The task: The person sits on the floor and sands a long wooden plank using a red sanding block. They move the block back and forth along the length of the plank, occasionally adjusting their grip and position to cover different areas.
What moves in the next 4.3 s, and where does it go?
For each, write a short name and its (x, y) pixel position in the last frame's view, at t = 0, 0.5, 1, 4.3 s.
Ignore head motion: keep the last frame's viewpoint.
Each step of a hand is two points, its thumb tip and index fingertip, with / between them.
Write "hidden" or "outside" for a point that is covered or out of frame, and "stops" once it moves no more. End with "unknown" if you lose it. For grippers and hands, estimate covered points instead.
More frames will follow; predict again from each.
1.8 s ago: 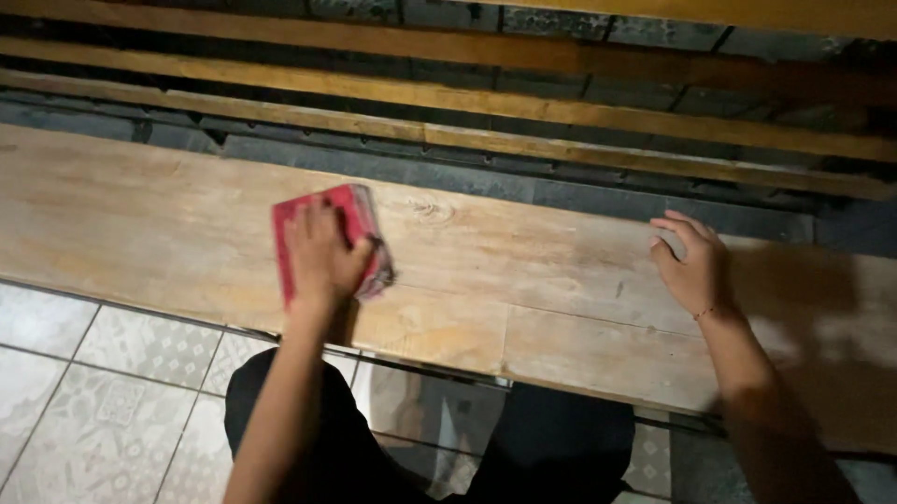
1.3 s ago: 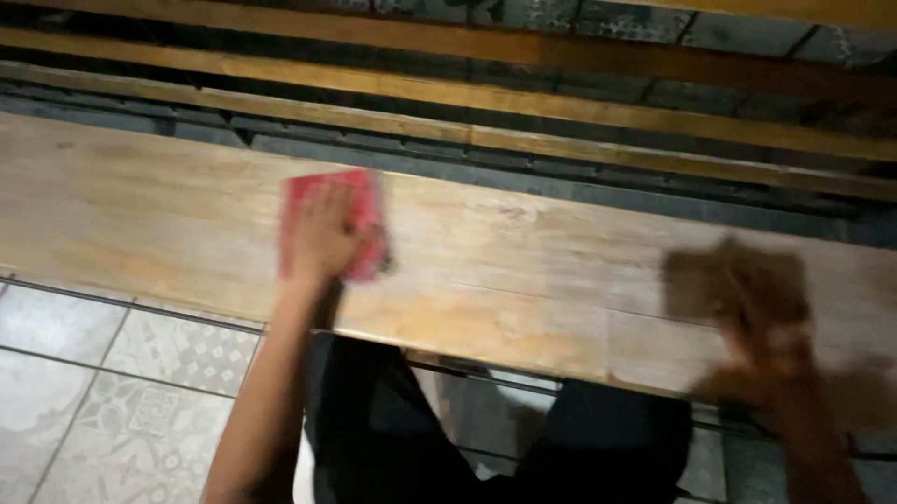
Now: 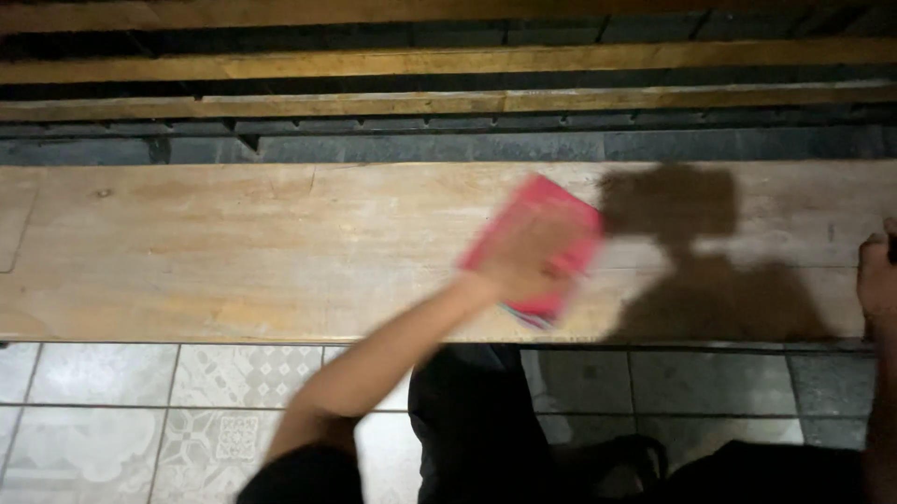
folded red cloth: (534, 251) (577, 203) (345, 233) (222, 258)
left hand: (562, 264)/(589, 235) (638, 226)/(634, 186) (381, 214)/(341, 187) (258, 226)/(220, 208)

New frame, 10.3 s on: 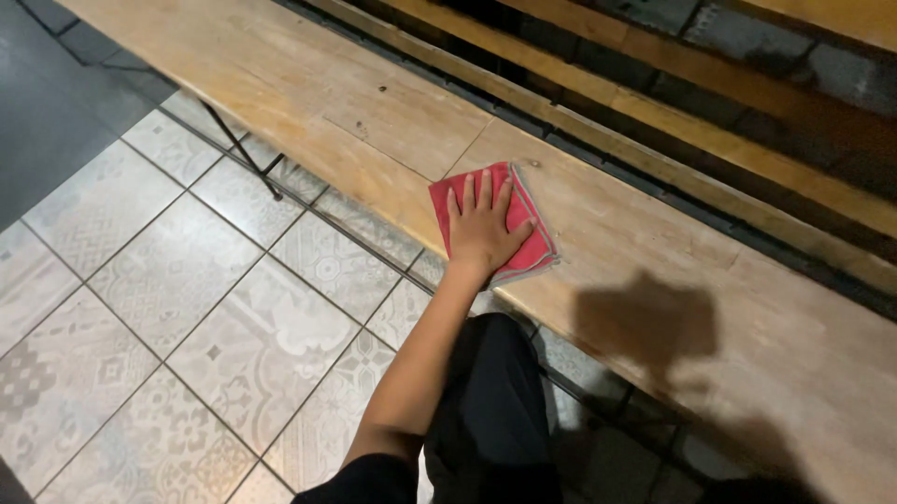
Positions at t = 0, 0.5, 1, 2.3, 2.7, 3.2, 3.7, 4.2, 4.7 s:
folded red cloth: (493, 224) (617, 323) (702, 391) (722, 374) (739, 353) (800, 344) (738, 299) (629, 269) (502, 252)
left hand: (535, 224)/(510, 183) (643, 290)/(675, 294) (761, 433)/(773, 390) (801, 400)/(768, 331) (553, 293)/(545, 267) (490, 221)/(484, 183) (484, 240)/(481, 196) (476, 237)/(471, 197) (478, 220)/(465, 189)

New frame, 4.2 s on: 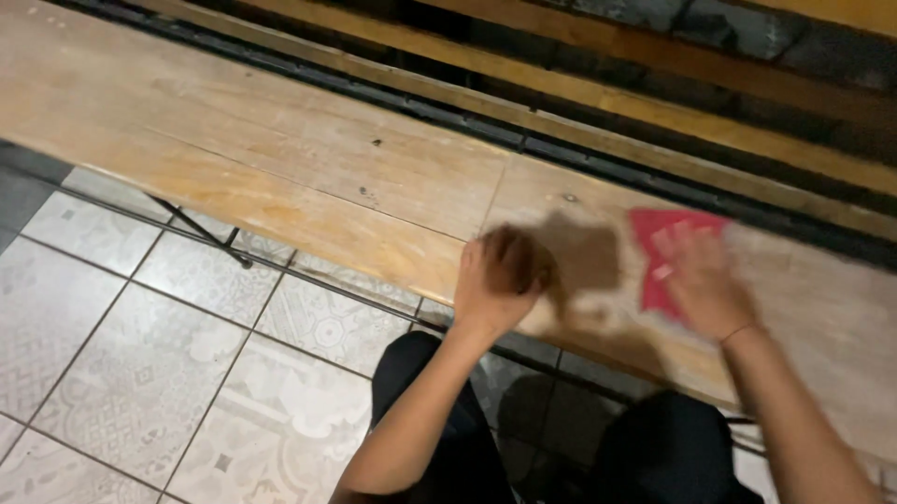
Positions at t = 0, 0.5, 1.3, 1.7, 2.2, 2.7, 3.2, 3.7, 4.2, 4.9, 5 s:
folded red cloth: (683, 270) (576, 291) (844, 267) outside (742, 317) (541, 234) (436, 213) (592, 269) (674, 333) (643, 295) (734, 365)
left hand: (544, 282)/(523, 238) (547, 265)/(519, 232) (538, 265)/(522, 251) (531, 269)/(516, 262) (540, 296)/(530, 276) (485, 387)/(477, 367) (476, 390)/(468, 379) (461, 375)/(457, 363) (660, 362)/(640, 346) (684, 303)/(676, 254) (791, 394)/(788, 396)
right hand: (662, 273)/(659, 237) (560, 315)/(543, 280) (806, 275)/(815, 232) outside/(861, 356) (717, 346)/(704, 304) (520, 262)/(495, 229) (417, 232)/(394, 211) (576, 292)/(556, 248) (650, 351)/(642, 306) outside outside

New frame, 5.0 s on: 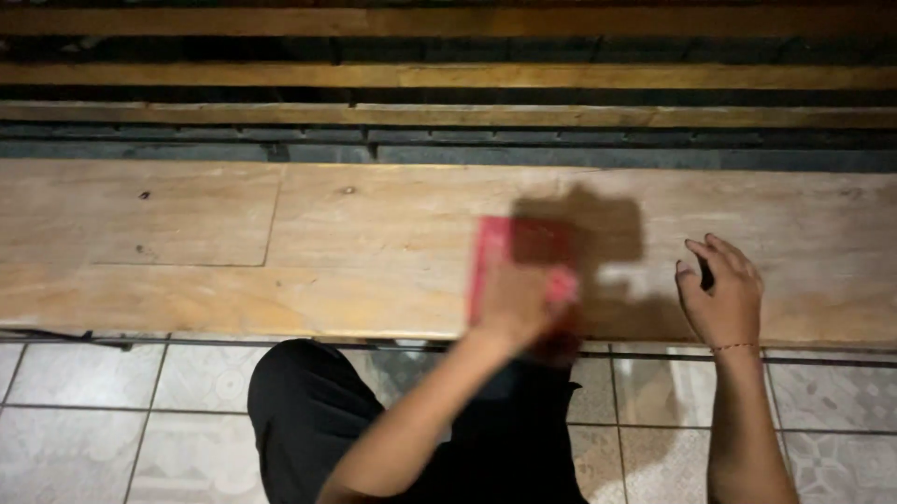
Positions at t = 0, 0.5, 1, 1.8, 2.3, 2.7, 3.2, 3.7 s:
folded red cloth: (524, 286) (326, 213) (348, 247) (188, 201) (369, 260) (104, 185) (240, 250) (273, 259)
left hand: (565, 296)/(572, 298) (361, 193)/(325, 169) (373, 246)/(358, 206) (218, 194)/(206, 167) (381, 285)/(397, 244) (157, 196)/(143, 176) (261, 253)/(249, 216) (299, 258)/(286, 221)
right hand: (687, 269)/(690, 246) (688, 275)/(682, 258) (666, 281)/(659, 267) (577, 287)/(582, 265) (481, 279)/(505, 261) (499, 278)/(523, 262) (511, 255)/(534, 243) (513, 264)/(532, 254)

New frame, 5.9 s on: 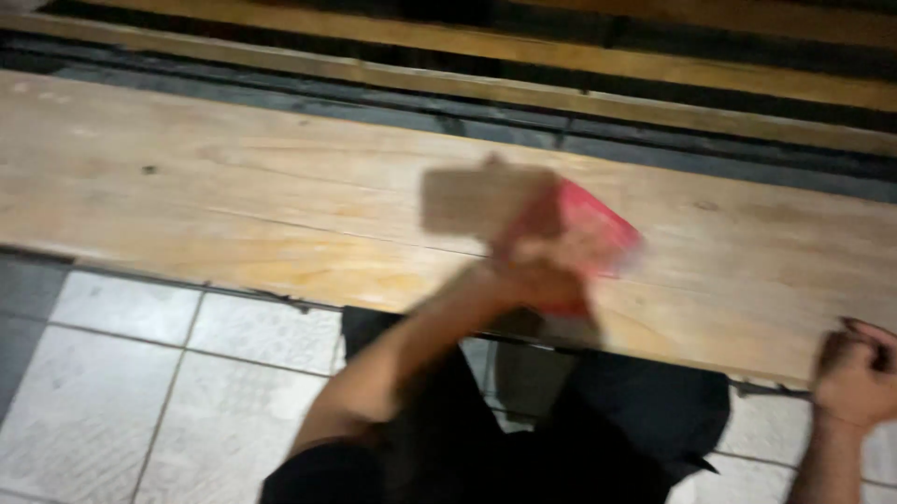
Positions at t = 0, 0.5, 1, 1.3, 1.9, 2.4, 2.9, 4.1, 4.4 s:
folded red cloth: (568, 245) outside (579, 233) (635, 218) (701, 273) (892, 263) (691, 292) (392, 169) (356, 141)
left hand: (579, 276)/(582, 283) outside (583, 293)/(609, 249) (614, 208)/(635, 206) (633, 251)/(664, 235) (512, 274)/(513, 256) (527, 285)/(531, 271) (346, 356)/(333, 327) (314, 340)/(310, 306)

